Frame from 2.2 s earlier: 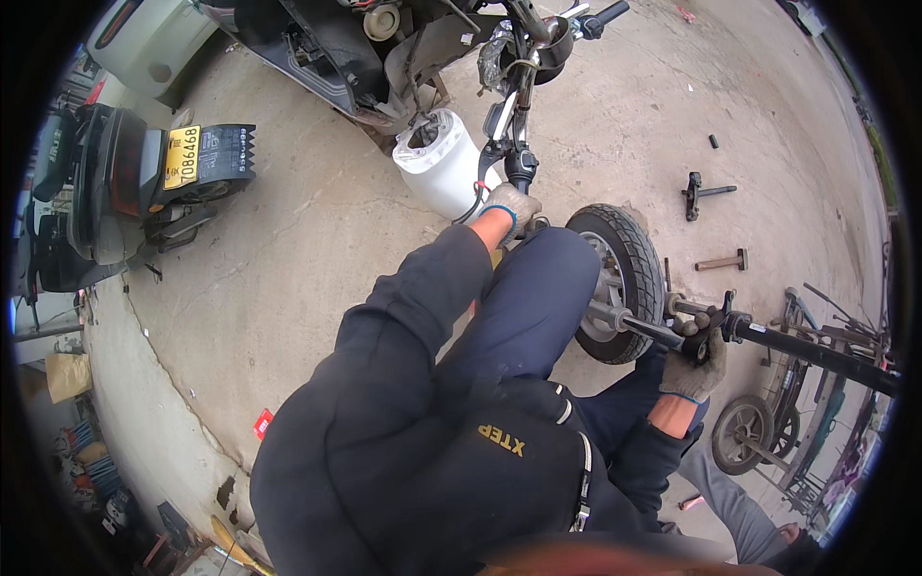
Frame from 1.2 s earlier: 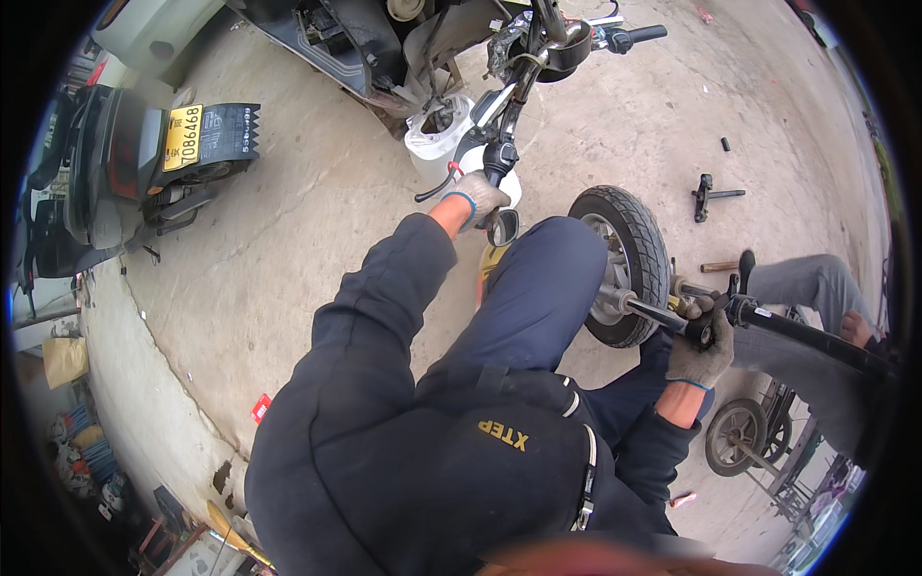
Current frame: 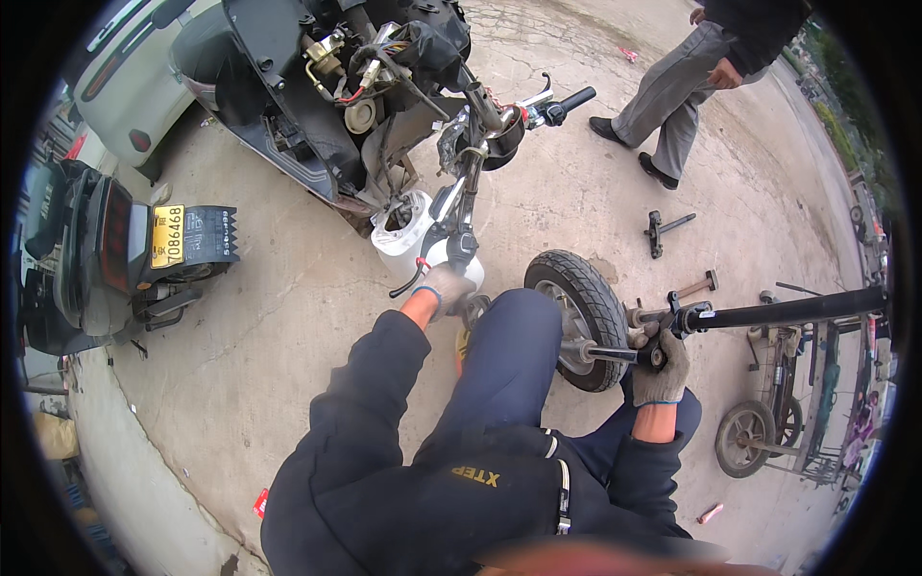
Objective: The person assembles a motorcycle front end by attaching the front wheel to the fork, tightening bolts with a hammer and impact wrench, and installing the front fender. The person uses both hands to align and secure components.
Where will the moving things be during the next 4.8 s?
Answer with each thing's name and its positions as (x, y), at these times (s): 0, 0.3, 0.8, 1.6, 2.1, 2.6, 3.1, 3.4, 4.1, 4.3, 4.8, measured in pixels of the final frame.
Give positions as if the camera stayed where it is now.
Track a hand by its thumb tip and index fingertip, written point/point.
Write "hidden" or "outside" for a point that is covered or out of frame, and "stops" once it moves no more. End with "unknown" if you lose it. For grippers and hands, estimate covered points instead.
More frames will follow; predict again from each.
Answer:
front wheel and fork assembly: (594, 328) (595, 330) (589, 328) (591, 326) (591, 327) (593, 326) (596, 328) (604, 336) (608, 359) (606, 347) (601, 333)
white front fender with flower decal: (415, 242) (415, 242) (415, 242) (415, 242) (415, 242) (415, 242) (415, 242) (415, 242) (437, 246) (437, 246) (453, 260)
handlebar assembly with mirror: (480, 147) (490, 138) (492, 142) (489, 131) (486, 140) (490, 138) (506, 130) (523, 123) (508, 120) stops
left hand: (472, 285)/(465, 291) (490, 280)/(484, 282) (504, 273)/(495, 276) (493, 272)/(487, 271) (485, 273)/(483, 273) (483, 274)/(479, 272) (499, 269)/(485, 257) (519, 271)/(511, 260) (418, 244)/(395, 223) (420, 239)/(393, 223) (438, 239)/(404, 234)
right hand: (667, 333)/(663, 317) (662, 334)/(662, 319) (666, 334)/(661, 317) (664, 348)/(665, 325) (668, 351)/(665, 331) (669, 350)/(665, 332) (678, 348)/(672, 333) (705, 363)/(696, 347) (722, 385)/(710, 368) (718, 379)/(707, 361) (712, 366)/(700, 347)

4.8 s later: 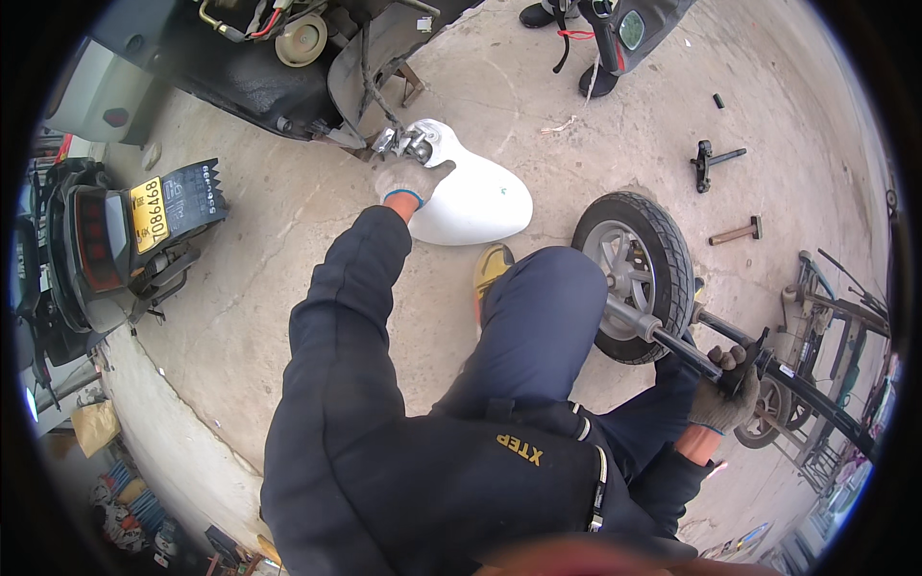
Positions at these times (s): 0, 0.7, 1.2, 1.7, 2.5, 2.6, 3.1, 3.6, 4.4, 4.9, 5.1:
front wheel and fork assembly: (644, 295) (640, 297) (637, 290) (636, 282) (658, 243) (655, 235) (641, 221) (676, 213) (732, 294) stops
white front fender with flower decal: (470, 194) (490, 193) (489, 181) (488, 188) (484, 197) (480, 202) (482, 209) (555, 193) (676, 228) (655, 165) (640, 173)
metal brake caliper on hose: (415, 145) (448, 145) (447, 141) (446, 156) (418, 165) (413, 168) (412, 168) (482, 127) (529, 132) (528, 131) (516, 123)
left hand: (451, 164)/(411, 158) (478, 162)/(447, 159) (429, 136)/(419, 141) (443, 163)/(422, 154) (419, 180)/(408, 167) (411, 183)/(401, 168) (414, 187)/(405, 164) (473, 153)/(469, 134) (538, 128)/(544, 119) (545, 95)/(548, 117) (517, 89)/(491, 116)
right hand: (756, 369)/(748, 339) (753, 366)/(745, 333) (756, 353)/(747, 318) (759, 343)/(748, 308) (775, 294)/(770, 288) (768, 294)/(765, 288) (725, 308)/(724, 299) (723, 234)/(701, 245) (756, 220)/(728, 197) (731, 182)/(709, 170) (724, 185)/(699, 177)

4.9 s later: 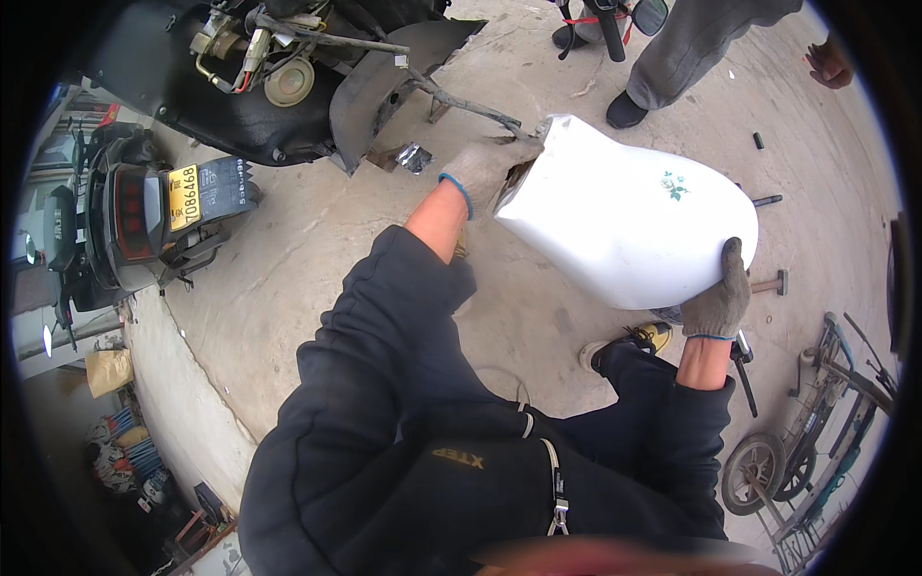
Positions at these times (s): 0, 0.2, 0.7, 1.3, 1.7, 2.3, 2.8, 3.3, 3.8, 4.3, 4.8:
front wheel and fork assembly: (740, 353) (740, 353) (740, 353) (740, 353) (740, 353) (740, 353) (740, 353) (679, 262) (676, 259) (697, 298) (750, 304)
white front fender with flower decal: (627, 219) (621, 224) (624, 223) (620, 210) (597, 200) (596, 179) (482, 141) (444, 161) (479, 143) (489, 114) (466, 103)
metal brake caliper on hose: (521, 166) (516, 155) (518, 153) (519, 142) (485, 124) hidden hidden hidden hidden (605, 173) (605, 173)
left hand: (535, 131)/(543, 152) (514, 122)/(493, 146) (518, 130)/(528, 142) (523, 125)/(522, 139) (489, 107)/(480, 103) (423, 121)/(441, 127) (341, 129)/(348, 109) (319, 143)/(341, 130) (349, 147)/(376, 130) (364, 136)/(391, 119) (348, 135)/(374, 117)
right hand: (735, 240)/(718, 221) (726, 243)/(705, 228) (732, 246)/(706, 228) (736, 248)/(709, 222) (729, 242)/(698, 214) (692, 219)/(664, 204) (768, 315)/(745, 309) (753, 344)/(739, 329) (764, 320)/(759, 320) (798, 255)/(787, 268) (790, 252)/(789, 260)

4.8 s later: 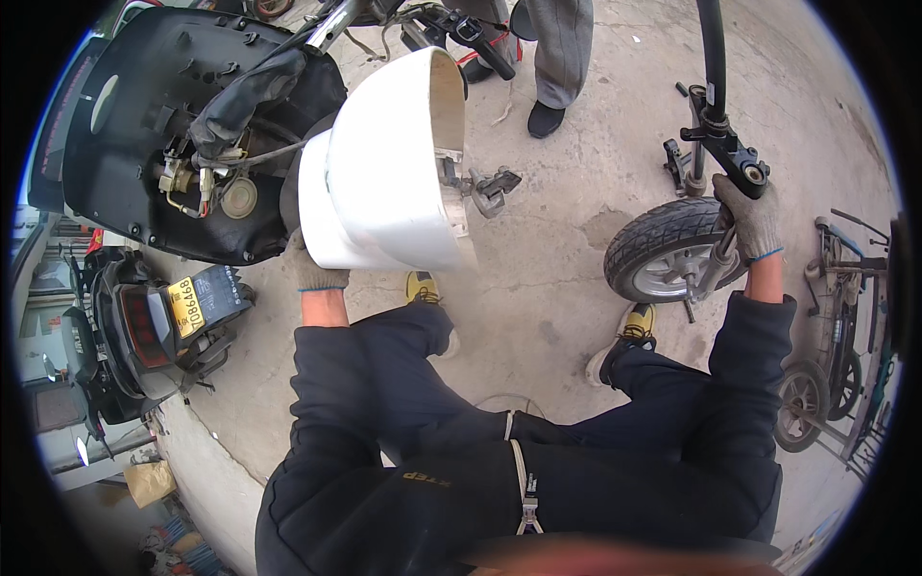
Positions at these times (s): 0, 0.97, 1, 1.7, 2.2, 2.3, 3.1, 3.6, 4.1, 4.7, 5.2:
front wheel and fork assembly: (689, 245) (599, 250) (593, 249) (541, 277) (490, 261) (481, 260) (471, 299) (460, 336) (470, 370) (559, 245) (543, 272)
white front fender with flower decal: (386, 170) (460, 163) (460, 164) (432, 156) (421, 164) (415, 165) (417, 196) (393, 224) (385, 241) (398, 210) (422, 218)
left hand: (300, 227)/(316, 206) (329, 204)/(336, 191) (338, 204)/(342, 192) (313, 216)/(304, 195) (329, 194)/(334, 189) (330, 196)/(335, 191) (312, 178)/(317, 173) (282, 146)/(297, 150) (222, 157)/(262, 160) (178, 134)/(199, 138) (195, 129)/(193, 125)
right hand: (717, 176)/(721, 185) (619, 232)/(621, 222) (616, 232)/(617, 222) (596, 231)/(580, 211) (561, 217)/(549, 198) (551, 213)/(533, 192) (526, 247)/(512, 219) (497, 274)/(491, 242) (477, 343)/(470, 323) (448, 283)/(447, 260) (432, 279)/(432, 255)

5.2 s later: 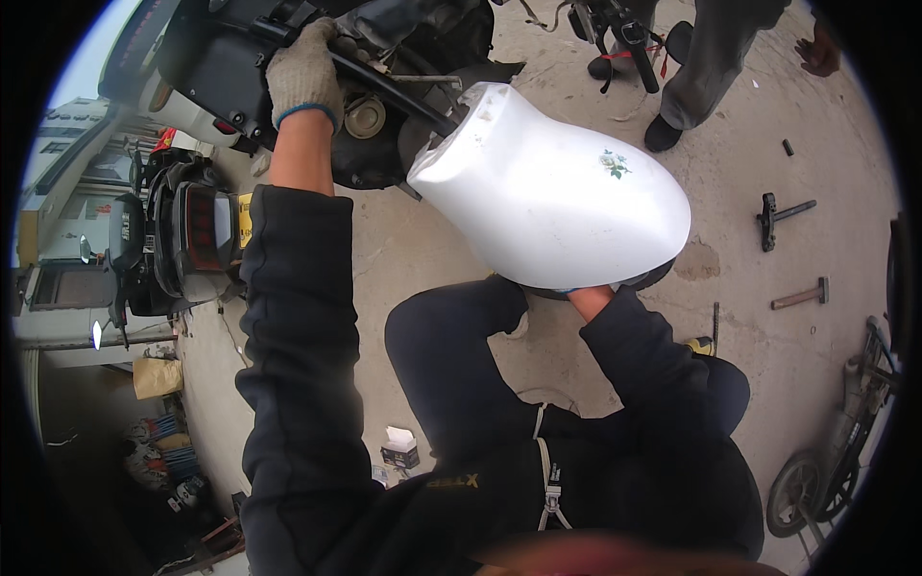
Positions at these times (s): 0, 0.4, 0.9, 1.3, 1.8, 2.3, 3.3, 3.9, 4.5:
front wheel and fork assembly: (641, 282) (653, 259) (601, 279) (608, 279) (644, 305) (585, 325) (584, 304) hidden hidden
white front fender with flower decal: (550, 194) (548, 192) (545, 188) (543, 191) (536, 211) (530, 215) (533, 205) (512, 251) (508, 250)
small round wire-frame stool: (547, 400) (547, 400) (547, 400) (547, 400) (547, 400) hidden hidden (548, 406) (595, 402)
left hand: (330, 36)/(327, 32) (314, 44)/(326, 52) (312, 46)/(322, 52) (296, 56)/(305, 60) (312, 51)/(331, 58) (325, 53)/(297, 63) (569, 377)/(561, 368) (576, 437)/(572, 429) (604, 408)/(597, 400)
right hand: (528, 257)/(533, 234) (537, 254)/(542, 230) (643, 218)/(657, 172) (620, 202)/(614, 172) (651, 278)/(657, 249) (597, 303)/(613, 271) (574, 306)/(604, 281) (590, 339)/(593, 315) (597, 331)/(598, 314)

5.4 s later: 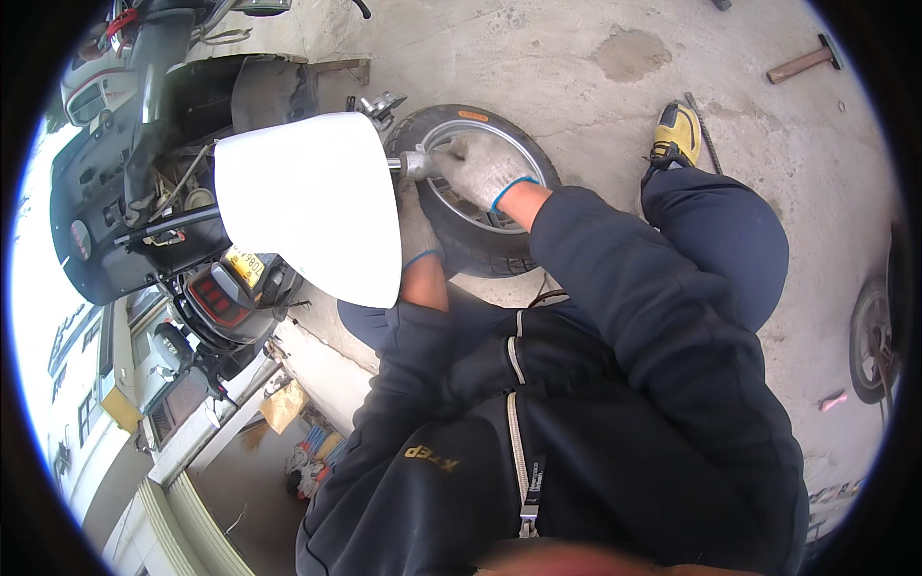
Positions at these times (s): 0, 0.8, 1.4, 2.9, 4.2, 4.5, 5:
front wheel and fork assembly: (468, 194) (450, 192) (461, 189) (521, 211) (509, 195) (498, 200) (381, 278)
white front fender with flower decal: (314, 204) (325, 226) (329, 227) (385, 103) (375, 86) (375, 105) (284, 199)
metal brake caliper on hose: (379, 109) (368, 100) (363, 110) hidden (333, 171) hidden hidden
left hand: (410, 183)/(384, 186) (412, 252)/(399, 236) (419, 251)/(406, 237) (498, 149)/(483, 128) (464, 162)/(468, 153) (461, 189)/(466, 176) (327, 310)/(329, 273)
right hand: (442, 168)/(457, 166) (376, 117)/(390, 96) (381, 116)/(376, 115) (444, 46)/(454, 23) (466, 170)/(462, 150) (474, 81)/(476, 57) outside/(260, 6)

